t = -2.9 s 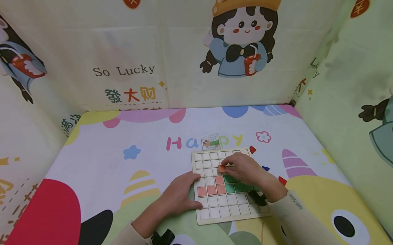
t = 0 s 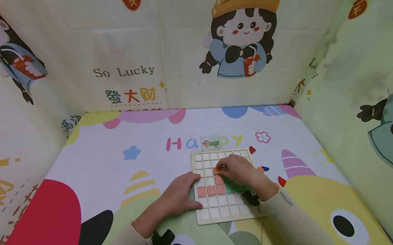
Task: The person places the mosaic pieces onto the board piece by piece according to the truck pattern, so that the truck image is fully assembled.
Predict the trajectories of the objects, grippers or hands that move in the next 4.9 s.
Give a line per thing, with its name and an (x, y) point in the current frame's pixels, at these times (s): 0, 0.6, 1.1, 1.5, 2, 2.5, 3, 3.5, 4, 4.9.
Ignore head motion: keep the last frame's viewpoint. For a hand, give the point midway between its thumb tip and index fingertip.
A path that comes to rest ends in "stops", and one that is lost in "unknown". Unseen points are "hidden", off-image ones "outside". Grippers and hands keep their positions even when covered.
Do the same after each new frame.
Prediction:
right hand: (217, 174) (218, 174) (219, 174) (221, 171) (236, 158) (249, 150) (252, 151) (255, 153) (256, 154) (258, 155)

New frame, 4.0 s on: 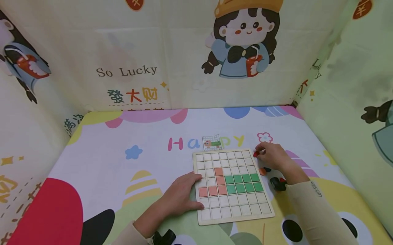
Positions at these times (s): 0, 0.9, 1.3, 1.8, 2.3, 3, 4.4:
red quarter-circle tile: (256, 154) (258, 155) (256, 154) (249, 156) (233, 164) (219, 169) (210, 173)
right hand: (258, 155) (260, 156) (258, 155) (250, 156) (235, 164) (219, 170) (210, 174)

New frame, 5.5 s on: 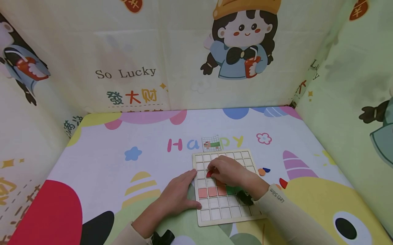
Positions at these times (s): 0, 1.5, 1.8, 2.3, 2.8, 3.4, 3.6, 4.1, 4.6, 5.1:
right hand: (209, 176) (247, 171) (260, 172) (277, 173) (282, 179) (281, 182) (281, 182) (280, 182) stops

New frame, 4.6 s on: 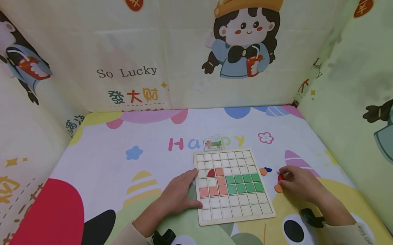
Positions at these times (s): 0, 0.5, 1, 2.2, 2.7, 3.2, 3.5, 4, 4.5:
red quarter-circle tile: (281, 178) (280, 177) (278, 176) (235, 174) (222, 174) (212, 175) (210, 176) (206, 179) (204, 182)
right hand: (281, 180) (281, 179) (278, 178) (234, 176) (220, 176) (210, 177) (208, 178) (204, 180) (203, 182)

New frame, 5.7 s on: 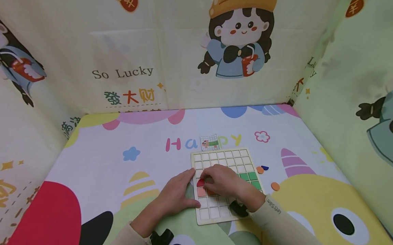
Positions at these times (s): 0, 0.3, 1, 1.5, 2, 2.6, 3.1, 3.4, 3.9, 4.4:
right hand: (201, 185) (202, 185) (202, 187) (203, 185) (218, 176) (243, 171) (258, 169) (263, 169) stops

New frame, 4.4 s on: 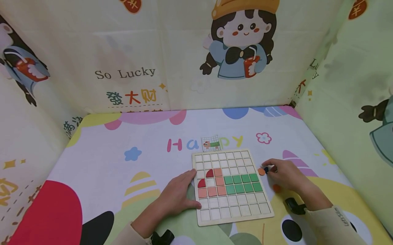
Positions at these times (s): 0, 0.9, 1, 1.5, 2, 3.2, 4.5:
dark blue semicircle tile: (266, 169) (267, 168) (267, 168) (267, 167) (257, 167) (228, 171) (211, 176)
right hand: (267, 171) (268, 171) (268, 171) (268, 170) (257, 171) (227, 174) (209, 180)

